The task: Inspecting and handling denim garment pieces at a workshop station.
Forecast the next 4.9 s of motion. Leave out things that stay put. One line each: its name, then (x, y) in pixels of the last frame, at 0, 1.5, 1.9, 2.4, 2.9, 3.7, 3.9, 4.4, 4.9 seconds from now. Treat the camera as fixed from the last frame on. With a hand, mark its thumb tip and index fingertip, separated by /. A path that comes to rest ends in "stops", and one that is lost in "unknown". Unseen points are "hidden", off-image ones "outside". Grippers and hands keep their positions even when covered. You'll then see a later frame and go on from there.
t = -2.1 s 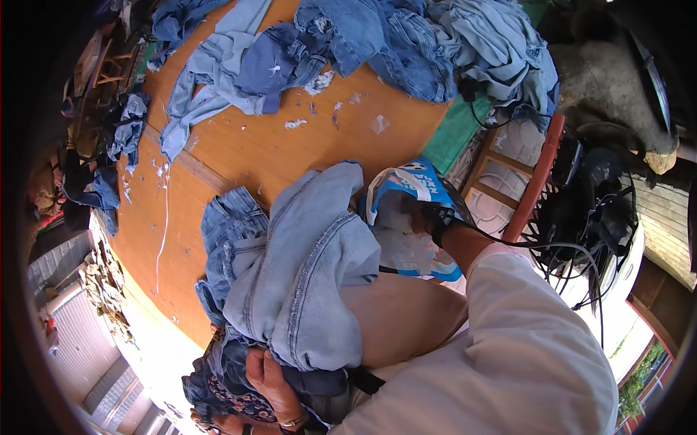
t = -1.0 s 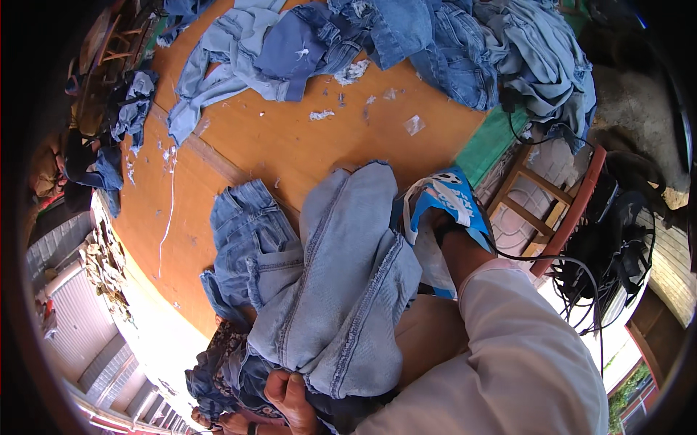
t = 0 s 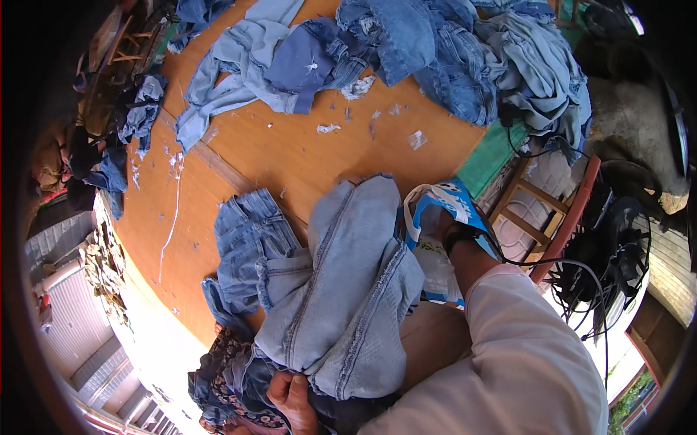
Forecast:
blue cartoon tote bag: (441, 226) (458, 228) (467, 228) (521, 240) stops
clear plastic bag with red scissors: (433, 261) hidden (462, 222) (492, 252) (483, 270) (476, 303) (467, 315) (489, 351) (461, 322)
left hand: (297, 375)/(296, 390) (482, 393)/(487, 379) (460, 291)/(450, 272) (460, 271)/(426, 227) (436, 239)/(424, 234) (423, 244)/(437, 226) (416, 236)/(429, 219) (415, 240)/(431, 227) (415, 233)/(423, 215)
right hand: (423, 218)/(424, 213) (438, 197)/(429, 196) (451, 178)/(440, 174) (468, 194)/(455, 192) (476, 216)/(455, 209) (487, 258)/(462, 262) (495, 270)/(476, 274) (531, 270)/(533, 255) (485, 287)/(471, 261)

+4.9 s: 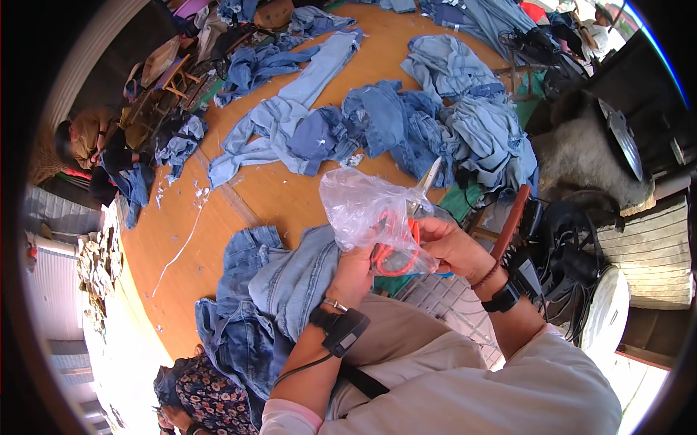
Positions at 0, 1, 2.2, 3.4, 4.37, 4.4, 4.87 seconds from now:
blue cartoon tote bag: (440, 220) (440, 220) (440, 220) (440, 220) (419, 226) (422, 226) (431, 271)
clear plastic bag with red scissors: (377, 220) (377, 216) (421, 249) hidden hidden hidden hidden
jeans with wide blue waistband: (270, 302) (270, 302) (270, 302) (274, 340) (276, 326) stops
left hand: (371, 230)/(379, 225) (365, 232)/(375, 224) (343, 286)/(337, 252) (232, 383)/(212, 376) (244, 382)/(225, 373) stops
right hand: (415, 250)/(403, 233) (431, 244)/(430, 248) (423, 245)/(419, 246) (336, 254)/(330, 239) (392, 260)/(388, 255) (394, 265)/(391, 261) (429, 310)/(429, 301)

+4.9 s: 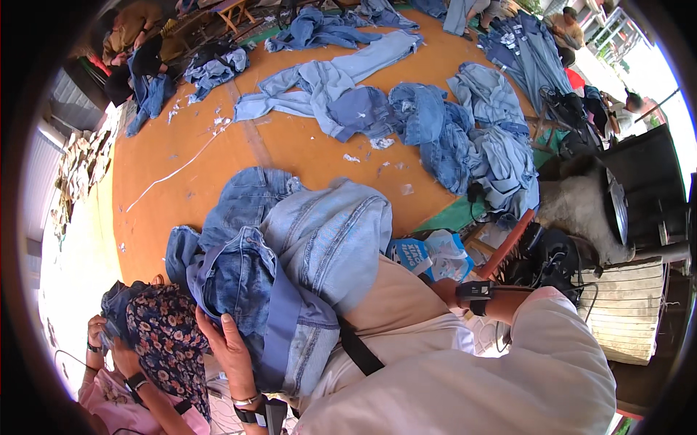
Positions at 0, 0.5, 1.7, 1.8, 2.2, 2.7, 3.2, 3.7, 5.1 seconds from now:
blue cartoon tote bag: (433, 258) hidden hidden hidden outside (215, 425) (265, 413) (296, 417) (296, 417)
black thread snips: hidden hidden hidden hidden (147, 409) (167, 394) (222, 400) (262, 400) (188, 389)
straw hat with floral brim: hidden (276, 355) (276, 355) (276, 355) (300, 363) (301, 351) outside (290, 432) outside
jeans with wide blue waistband: (281, 266) (255, 272) outside stops
left hand: (221, 317)/(198, 305) (235, 307)/(202, 298) (189, 356)/(137, 353) (207, 381)/(185, 385) (308, 380)/(309, 387) (304, 388)/(308, 386) outside (320, 433)/(304, 431) (281, 434)/outside
right hand: (421, 295)/(422, 288) (428, 249)/(438, 235) unknown

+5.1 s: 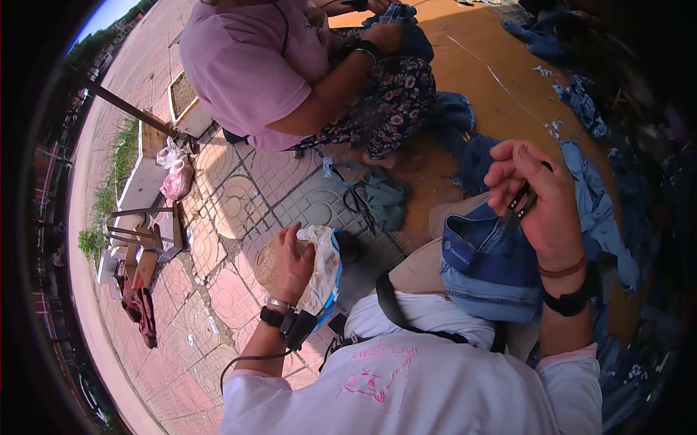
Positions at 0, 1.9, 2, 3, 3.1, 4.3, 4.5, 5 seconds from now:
black thread snips: (519, 204) (573, 272) (576, 274) (594, 282) (585, 272) (533, 222) (528, 225) (522, 225)
straw hat with floral brim: (296, 268) hidden hidden (313, 259) stops
jeans with wide blue waistband: (492, 256) (529, 252) (537, 255) (526, 256) (526, 255) (511, 245) stops
left hand: (307, 250)/(296, 224) (538, 258)/(545, 252) (536, 242)/(543, 237) (526, 253)/(529, 245) (526, 254)/(530, 246) (506, 225)/(509, 213) stops
right hand: (521, 148)/(495, 156) (561, 271)/(558, 269) (564, 274)/(561, 271) (588, 280)/(595, 271) (584, 271)/(592, 259) (533, 240)/(539, 224) (529, 243)/(536, 228) (523, 240)/(531, 229)

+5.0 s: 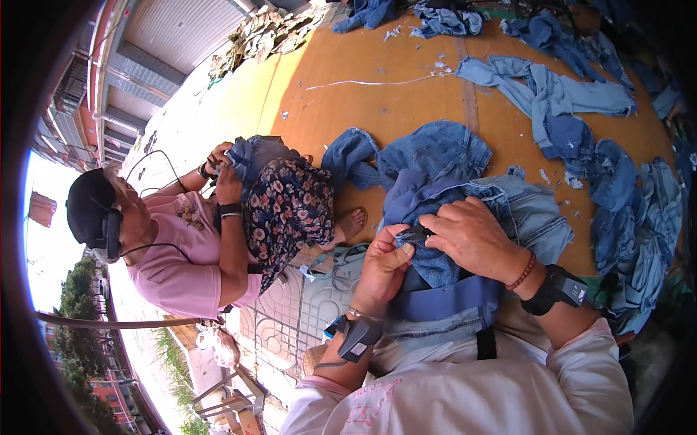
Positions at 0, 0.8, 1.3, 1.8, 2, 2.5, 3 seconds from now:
black thread snips: (416, 234) (415, 234) (421, 209) (425, 225) (419, 232) (414, 238) (438, 197)
right hand: (429, 244)/(429, 228) (429, 243)/(427, 229) (430, 220)/(429, 205) (439, 235)/(435, 217) (433, 240)/(429, 224) (430, 245)/(427, 231) (444, 212)/(445, 200)

